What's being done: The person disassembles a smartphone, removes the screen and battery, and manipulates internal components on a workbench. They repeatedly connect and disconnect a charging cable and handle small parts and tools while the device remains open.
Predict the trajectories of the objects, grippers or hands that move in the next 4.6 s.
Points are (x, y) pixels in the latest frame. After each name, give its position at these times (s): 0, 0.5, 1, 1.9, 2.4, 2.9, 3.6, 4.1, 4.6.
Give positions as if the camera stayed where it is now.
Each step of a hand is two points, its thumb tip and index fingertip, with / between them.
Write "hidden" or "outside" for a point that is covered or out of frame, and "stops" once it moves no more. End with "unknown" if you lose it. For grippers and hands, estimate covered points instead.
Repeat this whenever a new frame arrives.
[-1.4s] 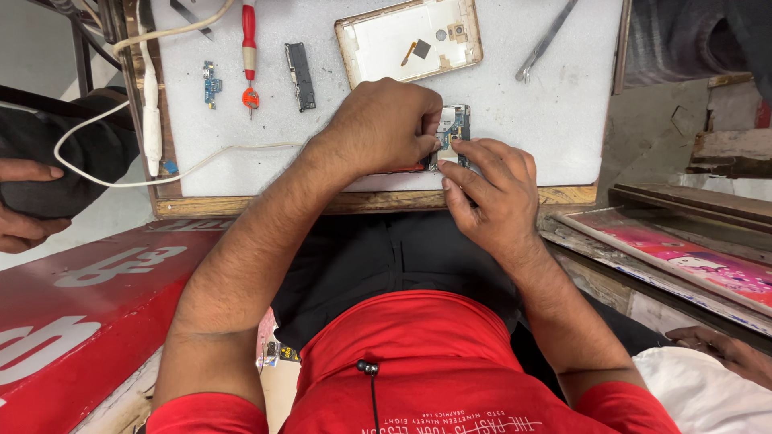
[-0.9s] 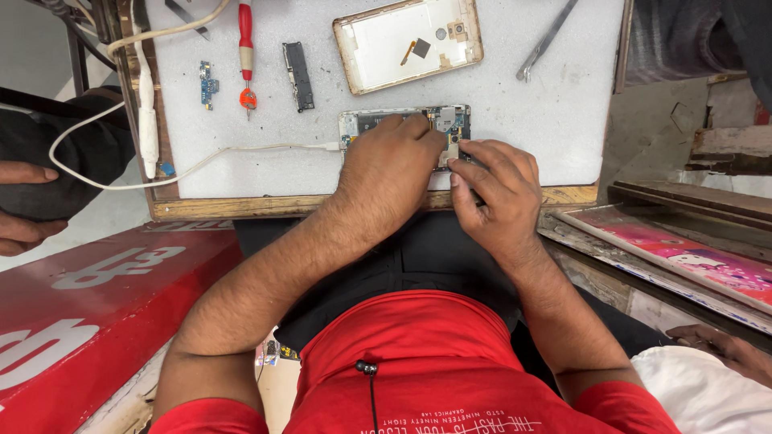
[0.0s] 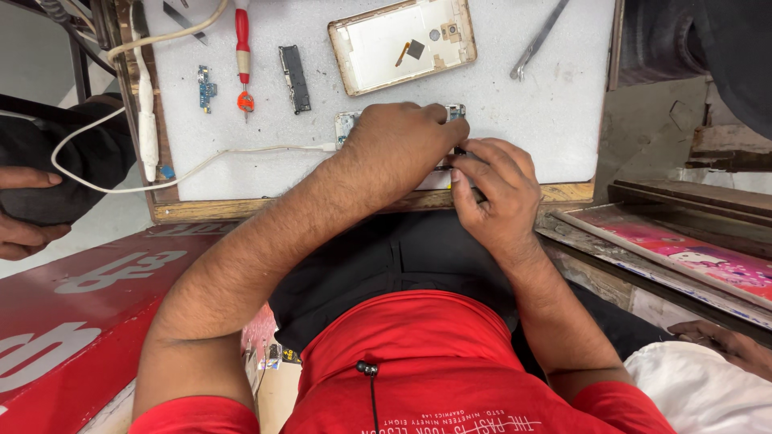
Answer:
left hand: (439, 160)/(446, 136) (416, 172)/(426, 153) (416, 166)/(426, 148) (417, 184)/(427, 161) (414, 186)/(424, 158) (418, 193)/(423, 163) (424, 203)/(425, 162) (422, 193)/(423, 165) (421, 186)/(421, 157)
right hand: (457, 170)/(455, 160) (446, 173)/(441, 156) (449, 172)/(445, 151) (448, 174)/(441, 156) (447, 175)/(438, 156) (444, 177)/(436, 158) (437, 170)/(441, 163) (441, 172)/(439, 161) (448, 178)/(438, 153)

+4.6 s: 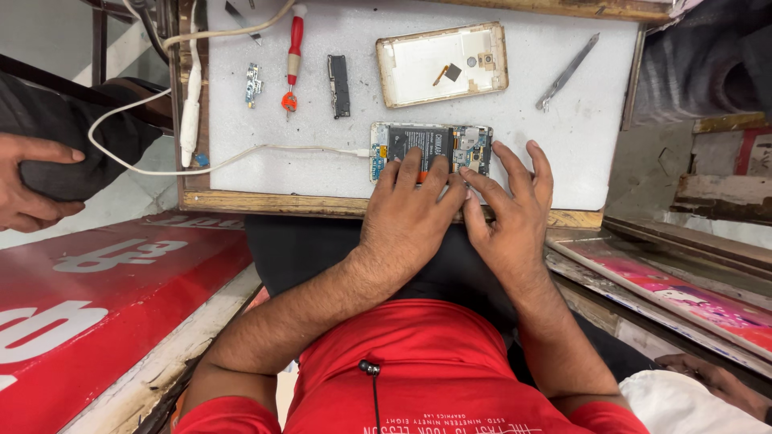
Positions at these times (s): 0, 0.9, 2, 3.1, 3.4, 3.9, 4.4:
small blue circuit board: (253, 84) (253, 84) (253, 84) (188, 76) (235, 90) (243, 94) (244, 99)
left hand: (448, 202)/(451, 174) (445, 207)/(446, 179) (435, 207)/(434, 191) (201, 95)/(195, 87) (243, 125)/(239, 107) (242, 114)/(222, 108) (225, 146)/(232, 113)
right hand: (472, 197)/(465, 172) (470, 204)/(463, 175) (434, 250)/(442, 201) (487, 209)/(484, 192) (488, 208)/(491, 185) stops

